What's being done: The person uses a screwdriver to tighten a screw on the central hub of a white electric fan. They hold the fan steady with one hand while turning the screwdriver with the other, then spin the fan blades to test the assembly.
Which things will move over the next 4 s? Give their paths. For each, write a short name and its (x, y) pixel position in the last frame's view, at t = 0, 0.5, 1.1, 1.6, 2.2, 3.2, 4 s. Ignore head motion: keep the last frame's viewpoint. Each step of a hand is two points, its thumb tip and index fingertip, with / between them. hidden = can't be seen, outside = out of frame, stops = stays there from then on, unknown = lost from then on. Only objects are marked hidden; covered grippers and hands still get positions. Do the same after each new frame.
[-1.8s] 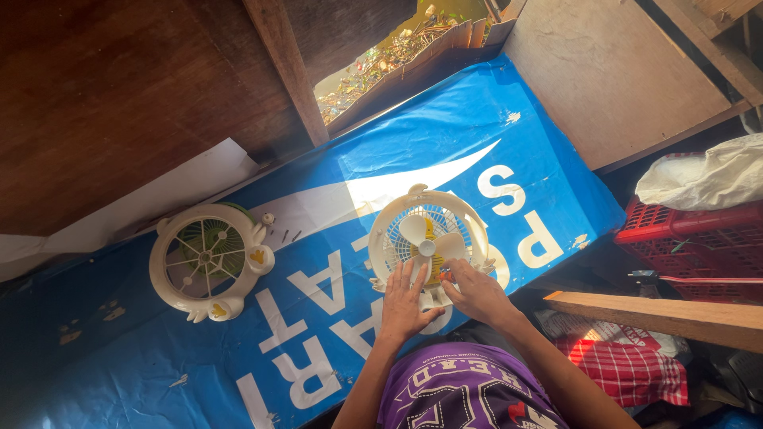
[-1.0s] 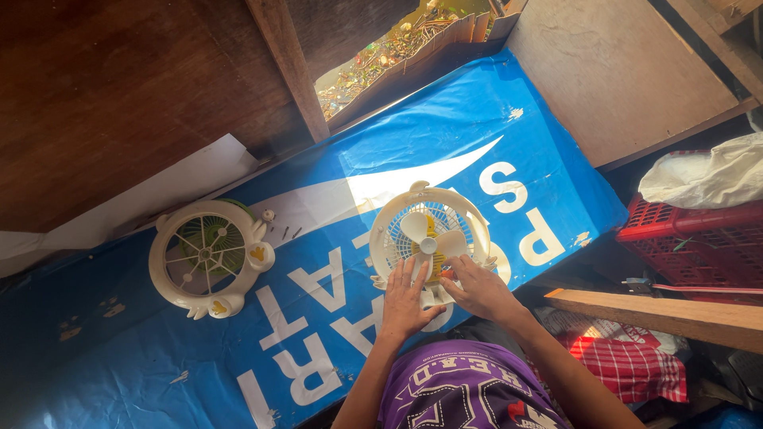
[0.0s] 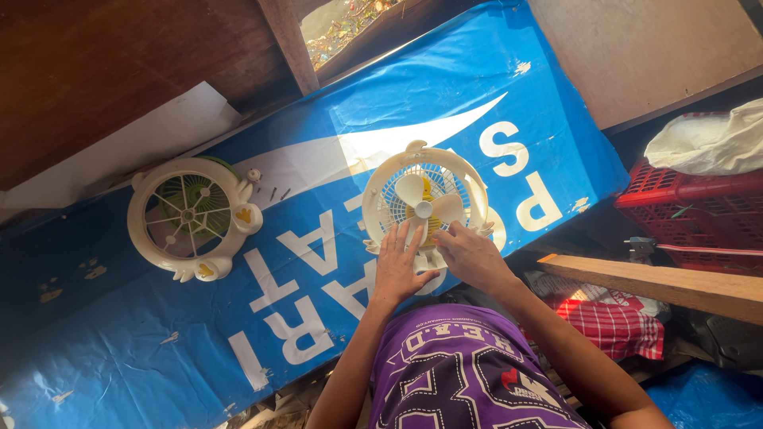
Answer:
left hand: (440, 275)/(421, 226) (440, 275)/(420, 227) (441, 274)/(421, 226) (440, 274)/(422, 226) (439, 273)/(420, 225) (440, 274)/(420, 226) (449, 259)/(447, 231)

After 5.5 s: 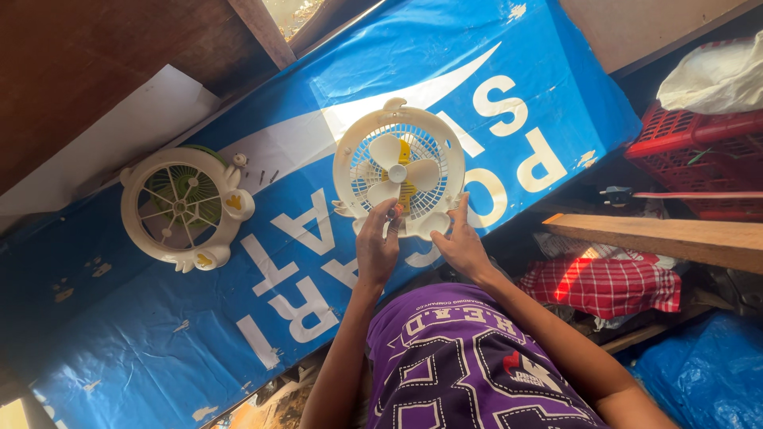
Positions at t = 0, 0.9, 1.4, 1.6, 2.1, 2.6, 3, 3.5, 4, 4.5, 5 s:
small screwdriver: (395, 212) (403, 210) (409, 211) (410, 199) (410, 205) stops
left hand: (399, 218)/(394, 198) (404, 218)/(405, 200) (419, 217)/(412, 200) (413, 218)/(415, 198) (411, 218)/(413, 201) (415, 223)/(414, 207) stops
right hand: (434, 233)/(472, 194) (436, 234)/(443, 200) (432, 237)/(435, 204) (429, 242)/(430, 206) (428, 242)/(428, 209) stops

